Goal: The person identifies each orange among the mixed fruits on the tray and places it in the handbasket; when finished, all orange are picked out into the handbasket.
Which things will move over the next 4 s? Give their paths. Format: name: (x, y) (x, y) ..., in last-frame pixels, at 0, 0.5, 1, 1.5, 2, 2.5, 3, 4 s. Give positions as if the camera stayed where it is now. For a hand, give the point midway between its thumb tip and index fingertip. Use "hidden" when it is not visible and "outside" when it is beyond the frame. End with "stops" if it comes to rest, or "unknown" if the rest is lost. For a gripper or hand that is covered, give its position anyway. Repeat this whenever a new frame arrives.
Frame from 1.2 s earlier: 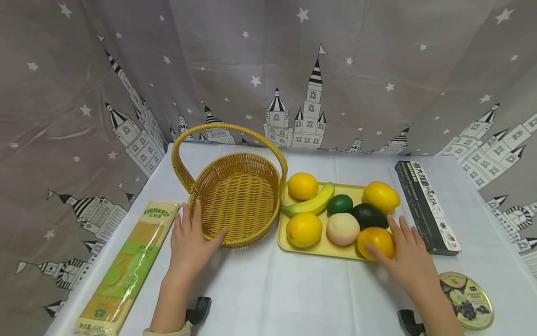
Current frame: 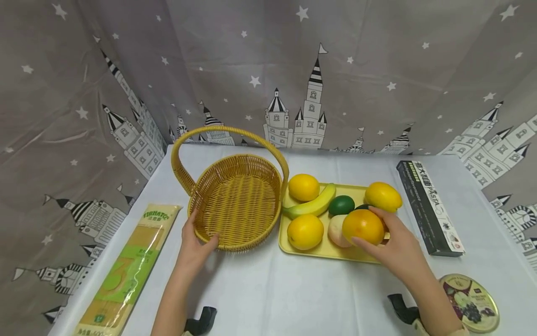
deep orange round orange: (363, 228) (308, 213) (254, 216) (240, 224) stops
right hand: (351, 221) (294, 207) (239, 213) (224, 222) (225, 225) (232, 213) (252, 189) (376, 169)

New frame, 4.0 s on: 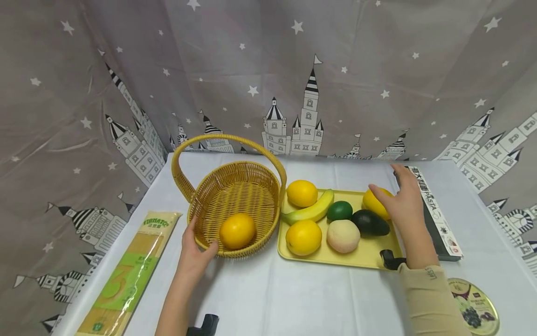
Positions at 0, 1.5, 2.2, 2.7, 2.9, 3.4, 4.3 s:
yellow citrus fruit: (380, 203) (381, 200) (367, 189) (335, 192) (319, 195) (272, 202) (219, 195)
right hand: (372, 174) (372, 195) (360, 185) (329, 191) (312, 193) (264, 200) (208, 190)

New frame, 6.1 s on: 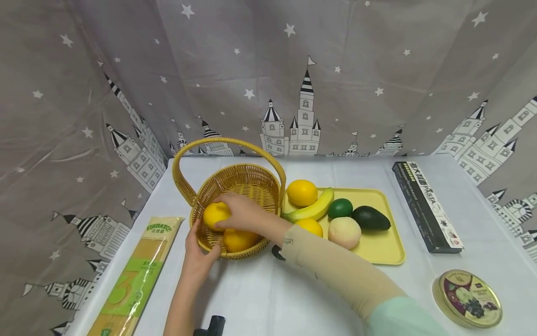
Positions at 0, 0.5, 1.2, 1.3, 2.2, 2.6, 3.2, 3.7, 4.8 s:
yellow citrus fruit: (306, 232) (306, 232) (306, 232) (306, 232) (299, 236) (299, 233) (271, 219) (243, 204) (246, 202)
right hand: (205, 213) (240, 208) (290, 219) (290, 221) (285, 232) (285, 230) (258, 216) (232, 200) (232, 201)

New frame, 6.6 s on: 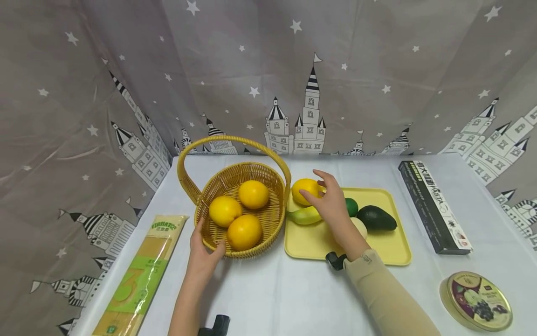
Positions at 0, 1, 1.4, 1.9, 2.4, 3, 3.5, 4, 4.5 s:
yellow citrus fruit: (306, 192) (306, 192) (306, 194) (306, 194) (308, 196) (281, 213) (255, 206) (256, 204) (262, 206)
right hand: (296, 181) (295, 186) (295, 188) (296, 188) (298, 192) (269, 210) (246, 203) stops

